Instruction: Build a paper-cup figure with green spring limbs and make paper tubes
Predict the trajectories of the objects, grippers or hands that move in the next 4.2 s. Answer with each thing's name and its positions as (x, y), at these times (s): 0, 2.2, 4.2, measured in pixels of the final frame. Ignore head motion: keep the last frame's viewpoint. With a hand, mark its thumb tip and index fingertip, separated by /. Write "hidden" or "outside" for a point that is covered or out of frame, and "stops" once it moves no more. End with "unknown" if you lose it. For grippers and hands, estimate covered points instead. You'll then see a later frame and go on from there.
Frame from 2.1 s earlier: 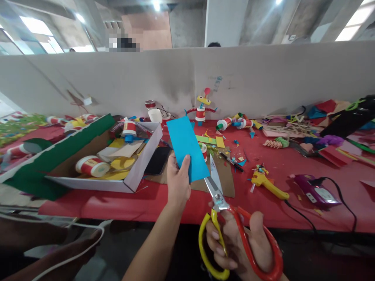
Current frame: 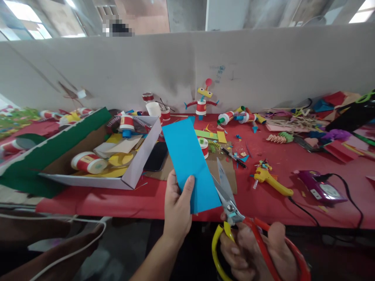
blue paper piece: (191, 165) (201, 214) (182, 171)
left hand: (192, 176)/(186, 168) (186, 184)/(191, 176) (190, 186)/(180, 172)

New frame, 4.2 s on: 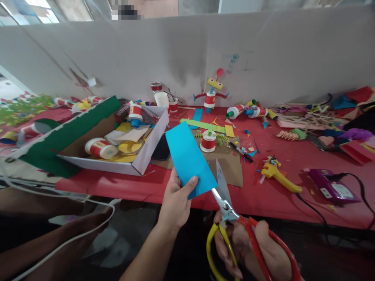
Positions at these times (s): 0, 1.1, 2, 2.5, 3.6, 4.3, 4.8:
red and yellow scissors: hidden (233, 209) (260, 188) (262, 157) (229, 126) stops
blue paper piece: (190, 159) (200, 167) (193, 177) (186, 172) (204, 175) (231, 180) (224, 184)
blue paper strip: hidden hidden hidden hidden (185, 154) (176, 114) (186, 125)
left hand: (198, 173)/(188, 161) (196, 175)/(197, 171) (193, 174)/(193, 171) (189, 175)/(186, 170) (199, 175)/(198, 169) (176, 111)/(173, 106) (215, 168)/(214, 167)

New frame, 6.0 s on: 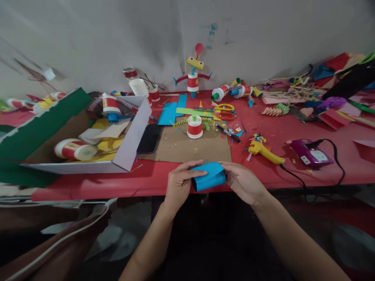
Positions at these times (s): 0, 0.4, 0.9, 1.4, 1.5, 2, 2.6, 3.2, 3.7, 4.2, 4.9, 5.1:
blue paper piece: (209, 176) (208, 168) (197, 165) (196, 165) (196, 166) (199, 168) (200, 165) (186, 165) (193, 160) (203, 159) (199, 169) (192, 163)
left hand: (193, 172)/(208, 173) (190, 167)/(192, 163) (190, 168)/(189, 164) (190, 172)/(186, 168) (191, 172)/(186, 167) (189, 168)/(188, 168) (191, 169)/(189, 167) (182, 165)/(178, 162) (186, 163)/(183, 161) (197, 163)/(195, 159) (194, 161)/(194, 156) (187, 155)/(187, 153)
right hand: (219, 165)/(214, 168) (215, 169)/(211, 165) (214, 175)/(210, 174) (210, 178)/(205, 174) (208, 178)/(205, 173) (210, 177)/(209, 174) (213, 174)/(210, 171) (213, 171)/(210, 170) (209, 178)/(210, 165) (213, 162)/(213, 164) (212, 167)/(213, 170) (210, 173)/(210, 175)

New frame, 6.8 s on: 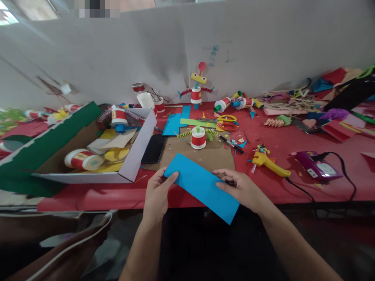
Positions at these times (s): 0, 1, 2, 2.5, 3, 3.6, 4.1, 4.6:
blue paper piece: (202, 186) (208, 180) (211, 186) (214, 190) (209, 179) (189, 162) (182, 156) (195, 165)
left hand: (179, 172)/(176, 169) (196, 186)/(204, 179) (196, 180)/(198, 179) (203, 184)/(204, 180) (200, 173)/(201, 178) (182, 162)/(183, 163) (175, 158)/(175, 158) (186, 167)/(188, 168)
right hand: (217, 183)/(211, 175) (221, 181)/(214, 171) (217, 177)/(215, 176) (216, 179)/(215, 179) (215, 180)/(217, 168) (227, 127)/(224, 126) (218, 113)/(218, 116) (201, 163)/(202, 158)

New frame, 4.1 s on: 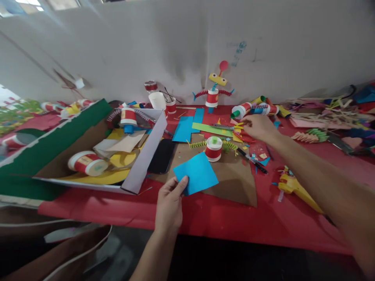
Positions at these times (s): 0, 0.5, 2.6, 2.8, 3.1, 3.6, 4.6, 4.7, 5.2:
red and yellow scissors: (233, 129) (243, 134) (285, 160) (272, 247) (267, 249) (267, 247) (288, 277) outside (275, 267)
blue paper piece: (196, 173) (213, 191) (195, 173) (195, 172) (197, 174) (211, 187) (205, 190) (204, 189) (205, 196)
left hand: (188, 176)/(187, 174) (202, 191)/(203, 192) (192, 179)/(188, 178) (190, 177)/(185, 178) (192, 180)/(186, 182) (207, 192)/(200, 192) (186, 193)/(193, 190) (182, 194)/(192, 191) (182, 201)/(194, 202)
right hand: (240, 122)/(239, 125) (224, 193)/(222, 182) (289, 170)/(278, 177) (293, 258)/(271, 261) (280, 262)/(258, 272) (301, 257)/(258, 252) outside/(266, 275) outside (301, 258)/outside

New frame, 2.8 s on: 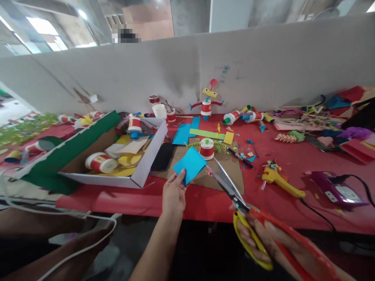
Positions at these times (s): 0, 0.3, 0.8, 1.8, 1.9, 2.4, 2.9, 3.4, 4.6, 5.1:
red and yellow scissors: (241, 205) (239, 209) (236, 203) (251, 223) (251, 227) (244, 220) (243, 217) (257, 146) (241, 137) (241, 137)
blue paper piece: (190, 165) (191, 167) (202, 174) (198, 178) (197, 177) (197, 181) (196, 185) (173, 165) hidden (200, 166)
left hand: (186, 169)/(182, 171) (188, 171)/(183, 174) (199, 177)/(194, 180) (183, 180)/(188, 177) (179, 181)/(187, 177) (179, 187)/(188, 184) (180, 190)/(186, 188) (164, 170)/(164, 167) unknown
right hand: (259, 217)/(245, 223) (251, 221)/(236, 232) (261, 211)/(234, 214) (278, 230)/(241, 232) (276, 233)/(241, 238) (265, 216)/(235, 235) (264, 212)/(244, 230) (257, 150)/(256, 159) unknown

